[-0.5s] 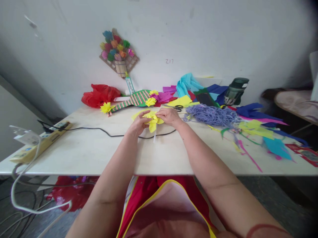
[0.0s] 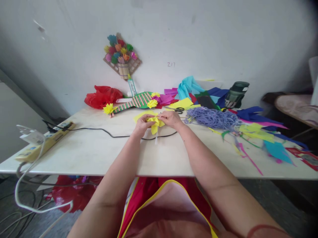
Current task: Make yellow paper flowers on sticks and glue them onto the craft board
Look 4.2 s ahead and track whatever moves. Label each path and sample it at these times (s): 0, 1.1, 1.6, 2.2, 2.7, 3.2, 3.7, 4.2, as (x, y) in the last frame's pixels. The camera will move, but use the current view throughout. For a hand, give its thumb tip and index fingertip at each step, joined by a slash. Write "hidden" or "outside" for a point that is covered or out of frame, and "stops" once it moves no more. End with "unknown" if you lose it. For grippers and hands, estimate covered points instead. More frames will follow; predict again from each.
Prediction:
yellow paper flower: (156, 124) (152, 120) (154, 121) (156, 123) (155, 121) (152, 119) (149, 118) (149, 118)
white hot glue gun: hidden (168, 122) (168, 122) (168, 122) (168, 122) (164, 120) (168, 107) (162, 110)
thin wooden stick: hidden (173, 116) (183, 123) (197, 131) stops
left hand: (157, 122)/(153, 117) (153, 120)/(150, 115) (155, 121)/(152, 116) (157, 123)/(155, 116) (155, 121)/(153, 116) (151, 118)/(149, 113) (148, 116)/(144, 112) (147, 117)/(144, 113)
right hand: (159, 118)/(156, 116) (177, 118)/(176, 119) (165, 114)/(164, 115) (160, 118)/(158, 118) (164, 118)/(162, 117) (166, 124)/(167, 118) (165, 114)/(167, 114) (160, 118)/(161, 115)

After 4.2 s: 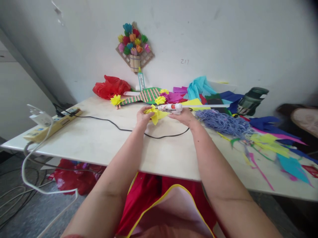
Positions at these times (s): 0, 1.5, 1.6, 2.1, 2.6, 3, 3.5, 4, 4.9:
yellow paper flower: (156, 114) (156, 115) (156, 115) (153, 113) (158, 114) (162, 117) (163, 120) stops
white hot glue gun: (172, 108) (168, 108) (170, 108) (176, 113) (176, 118) (175, 122) hidden hidden hidden
left hand: (154, 113)/(152, 108) (154, 113)/(151, 109) (154, 113)/(151, 109) (151, 109)/(147, 105) (158, 112)/(154, 107) (162, 117)/(160, 111) (165, 119)/(163, 113) stops

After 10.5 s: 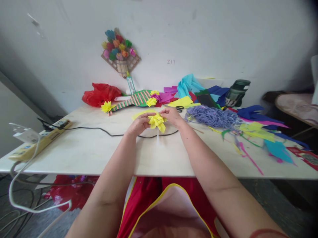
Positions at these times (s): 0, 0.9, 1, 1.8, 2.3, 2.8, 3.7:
yellow paper flower: (157, 122) (156, 120) (156, 120) (155, 114) (157, 111) (154, 113) (155, 118)
left hand: (151, 121)/(156, 114) (152, 120)/(153, 113) (151, 120)/(153, 113) (146, 115)/(148, 105) (150, 115)/(145, 105) (154, 119)/(147, 105) (154, 122)/(152, 111)
right hand: (160, 115)/(159, 115) (161, 115)/(158, 111) (161, 116)/(157, 110) (162, 111)/(159, 105) (165, 110)/(162, 103) (161, 112)/(158, 105) (159, 115)/(158, 115)

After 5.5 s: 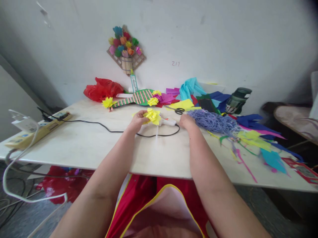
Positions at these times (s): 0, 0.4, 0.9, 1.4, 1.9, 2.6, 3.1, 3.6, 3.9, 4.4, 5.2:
yellow paper flower: (153, 117) (154, 118) (153, 118) (153, 119) (156, 121) (156, 123) stops
thin wooden stick: hidden (173, 111) (165, 112) (162, 114) hidden hidden hidden hidden hidden hidden hidden
left hand: (150, 120)/(149, 113) (151, 121)/(150, 114) (150, 120)/(149, 113) (150, 121)/(150, 114) (152, 122)/(153, 116) (150, 116)/(153, 117) (153, 119)/(153, 119) (153, 116)/(152, 117) (153, 116)/(152, 118) (153, 116)/(152, 119) (153, 115)/(153, 116)
right hand: (176, 123)/(179, 119) (173, 110)/(172, 113) (164, 114)/(161, 110) (164, 114)/(161, 111) (162, 115)/(158, 111) (161, 116)/(155, 112) (159, 117)/(154, 113) (159, 117)/(153, 114) (159, 118)/(152, 113) (157, 117)/(152, 114) (159, 117)/(153, 116)

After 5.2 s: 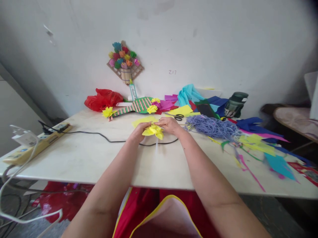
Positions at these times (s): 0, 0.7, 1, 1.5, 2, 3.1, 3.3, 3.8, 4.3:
left hand: (153, 122)/(153, 124) (155, 125)/(154, 127) (155, 125)/(153, 127) (155, 127)/(154, 128) (157, 128)/(155, 129) (158, 128)/(156, 129) (158, 128)/(156, 129) (154, 129)/(156, 128) (156, 128)/(155, 128)
right hand: (159, 125)/(153, 123) (159, 125)/(153, 125) (160, 125)/(153, 124) (158, 125)/(154, 126) (158, 125)/(158, 128) stops

